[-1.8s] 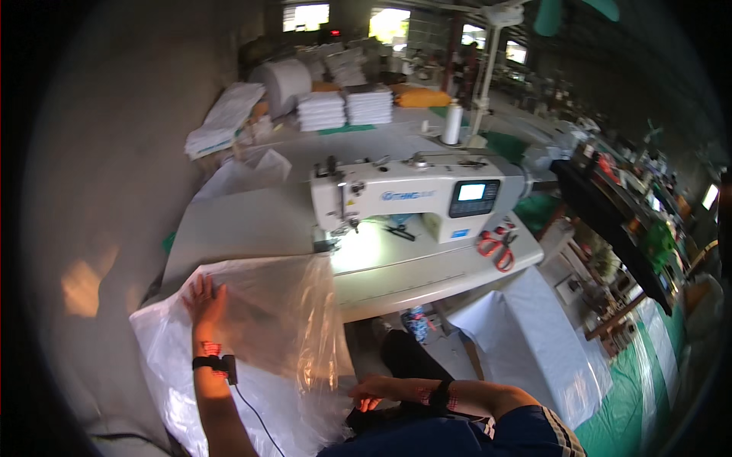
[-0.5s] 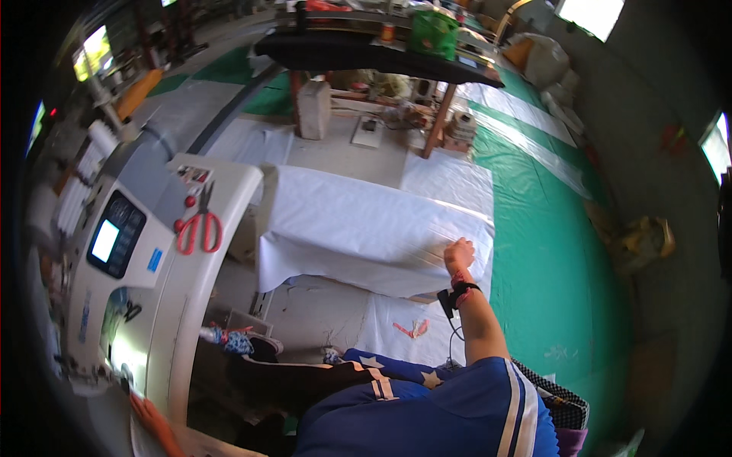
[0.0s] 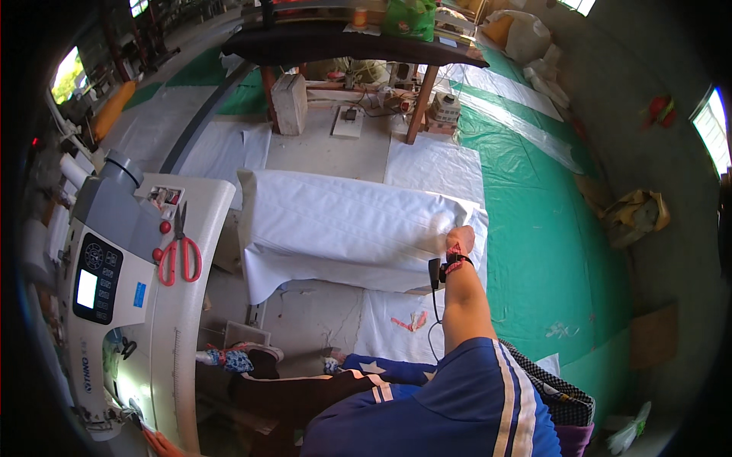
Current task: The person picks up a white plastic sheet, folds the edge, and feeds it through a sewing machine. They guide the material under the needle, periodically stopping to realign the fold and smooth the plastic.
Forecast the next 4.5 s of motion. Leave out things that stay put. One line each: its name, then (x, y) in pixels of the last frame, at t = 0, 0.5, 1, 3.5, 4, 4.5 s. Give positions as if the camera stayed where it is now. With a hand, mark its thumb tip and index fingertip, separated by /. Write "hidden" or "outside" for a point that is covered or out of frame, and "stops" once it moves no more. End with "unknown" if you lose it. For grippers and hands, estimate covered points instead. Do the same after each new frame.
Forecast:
white plastic sheet: (360, 228) (341, 225) (335, 229) outside outside hidden
second white plastic sheet: hidden hidden hidden (357, 247) (285, 304) (285, 304)
right hand: (458, 231)/(461, 232) (451, 228)/(452, 231) (456, 226)/(456, 227) (400, 179)/(423, 160) (350, 312)/(333, 312) (307, 364)/(297, 351)

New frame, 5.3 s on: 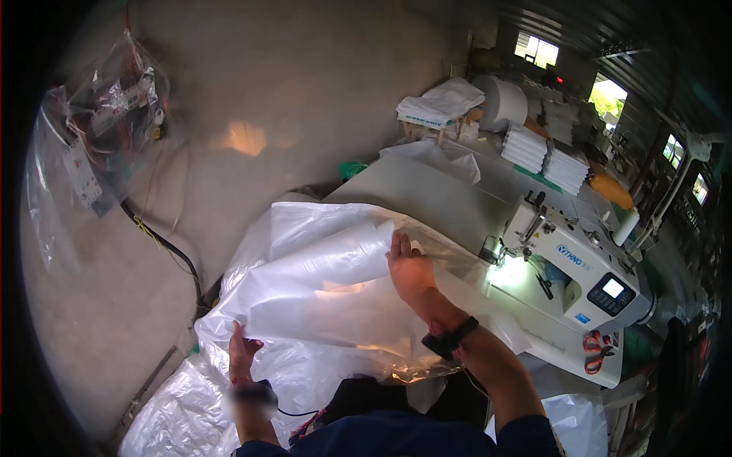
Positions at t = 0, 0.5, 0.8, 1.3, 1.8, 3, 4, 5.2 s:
white plastic sheet: (337, 291) (334, 280) (367, 179) (360, 307) (381, 312) (397, 327) (418, 317) (422, 333)
clear plastic liner: (297, 228) (297, 228) (309, 228) (325, 228) (332, 239) (358, 243) (381, 238) (370, 244)
left hand: (234, 321)/(251, 323) (241, 303)/(258, 298) (183, 264)/(196, 230) (242, 314)/(247, 308) (466, 313)/(467, 278) (467, 260)/(465, 254) (477, 252)/(473, 256) (497, 264)/(495, 268)
right hand: (385, 262)/(397, 238) (367, 236)/(373, 231) (188, 265)/(170, 241) (402, 376)/(407, 374) (380, 404)/(381, 401) (460, 339)/(455, 344) (479, 265)/(478, 263) (492, 272)/(489, 283)

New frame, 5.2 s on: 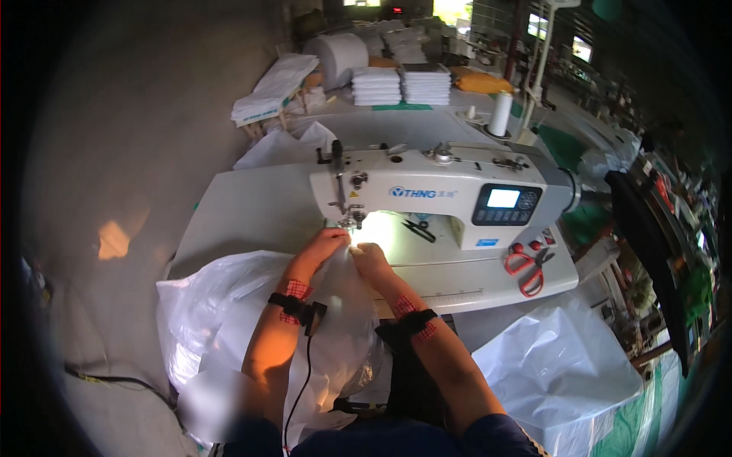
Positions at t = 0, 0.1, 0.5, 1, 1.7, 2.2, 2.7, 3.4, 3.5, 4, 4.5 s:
white plastic sheet: (315, 348) (307, 354) (305, 356) (301, 365) (293, 365) (294, 363) (293, 363) (261, 339) (262, 337) (257, 335) (254, 343)
left hand: (348, 238)/(350, 241) (342, 241)/(341, 245) (345, 242)/(336, 245) (336, 251)/(339, 246) (340, 264)/(342, 252) (338, 261)/(342, 251) (338, 255)/(339, 252) (352, 265)/(349, 253) (351, 262)/(348, 250) (351, 261)/(348, 251) (347, 269)/(346, 257)
right hand: (348, 248)/(352, 261) (342, 251)/(344, 260) (347, 265)/(348, 266) (347, 272)/(349, 270) (343, 279)/(344, 280) (337, 280)/(337, 283) (338, 273)/(340, 273) (360, 256)/(361, 260) (365, 239)/(361, 239) (361, 214)/(358, 217) (360, 216)/(359, 221)

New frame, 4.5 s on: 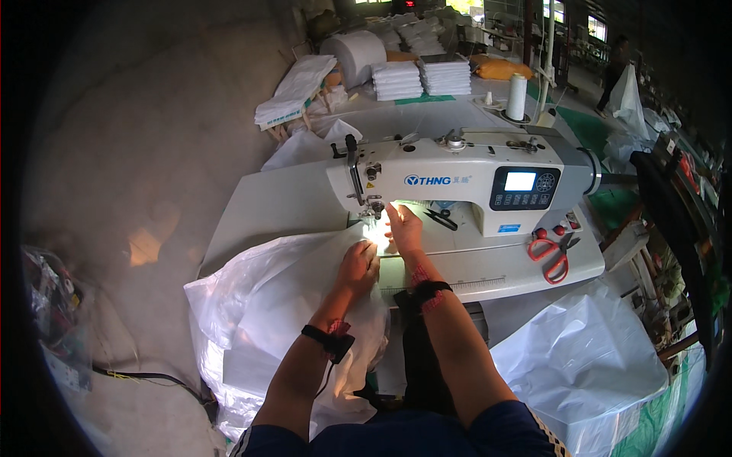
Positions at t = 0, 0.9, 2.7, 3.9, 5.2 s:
white plastic sheet: (284, 331) (310, 336) (267, 305) (258, 317) (275, 315)
clear plastic liner: (229, 288) (210, 311) (344, 361) (309, 364) (205, 266)
left hand: (377, 258)/(376, 246) (252, 291)/(243, 287) (316, 358)/(302, 337) (278, 354)/(275, 347) (339, 357)/(336, 356)
right hand: (388, 205)/(388, 211) (391, 350)/(389, 343) (351, 414)/(350, 418) (274, 415)/(269, 414) (329, 407)/(333, 400)

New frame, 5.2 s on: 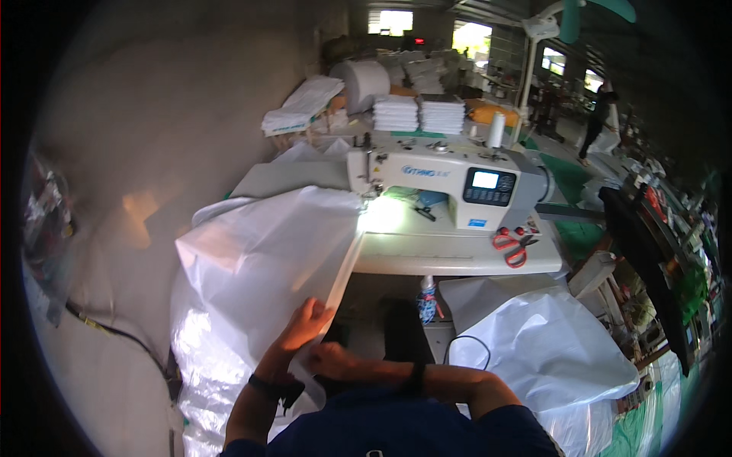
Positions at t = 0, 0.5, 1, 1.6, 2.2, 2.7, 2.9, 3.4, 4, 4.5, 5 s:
white plastic sheet: (274, 268) (275, 261) (285, 266) (281, 279) (285, 263) (296, 253) (289, 248) (281, 228) (269, 220) (282, 215) (285, 221)
clear plastic liner: (223, 214) (225, 209) (232, 205) (222, 214) (224, 206) (219, 205) hidden hidden hidden (304, 308) (326, 295)
left hand: (325, 315)/(321, 316) (313, 331)/(309, 332) (349, 330)/(341, 338) (361, 340)/(352, 345) (355, 299)/(352, 298) (285, 263)/(277, 251) (277, 249)/(265, 237) (286, 218)/(272, 207) (278, 247)/(274, 234) (282, 223)/(284, 214) (315, 297)/(312, 286)
right hand: (309, 364)/(312, 360) (311, 377)/(310, 376) (325, 351)/(318, 350) (364, 263)/(372, 248) (357, 270)/(365, 253) (363, 254)/(368, 248) (361, 246)/(366, 244) (362, 241)/(365, 243) (283, 317)/(274, 305) (316, 365)/(310, 368) (320, 312)/(314, 316)

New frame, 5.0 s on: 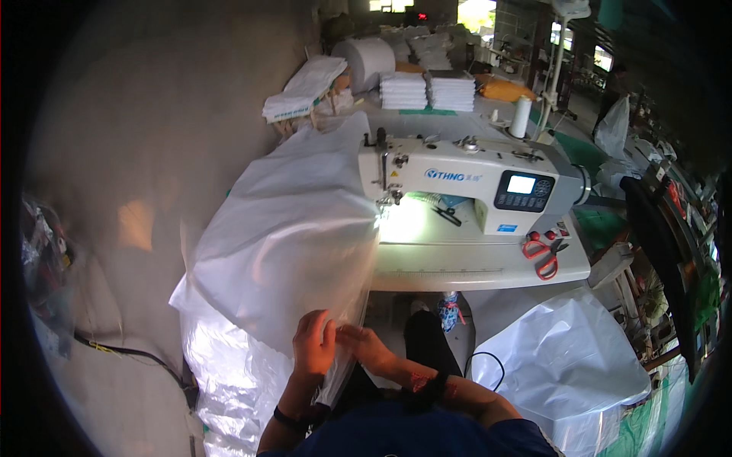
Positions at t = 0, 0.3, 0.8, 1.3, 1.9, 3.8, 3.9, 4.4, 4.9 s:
white plastic sheet: (292, 234) (294, 240) (292, 246) (281, 238) (277, 252) (280, 259) (280, 257) (286, 254) (288, 240)
clear plastic liner: (343, 314) (345, 337) (361, 343) (328, 358) (320, 335) (311, 372) (310, 371) (341, 324) (318, 352)
left hand: (332, 322)/(328, 310) (342, 323)/(326, 300) (340, 334)/(330, 309) (284, 299)/(284, 288) (301, 324)/(293, 318) (314, 344)/(312, 342) (319, 346)/(316, 344) (332, 349)/(330, 353) (304, 340)/(304, 341)
right hand: (338, 335)/(332, 336) (333, 390)/(323, 389) (372, 339)/(366, 343) (361, 342)/(361, 342) (285, 376)/(280, 367) (338, 358)/(335, 358) (335, 359)/(332, 356) (325, 363)/(324, 363) (314, 328)/(310, 318)

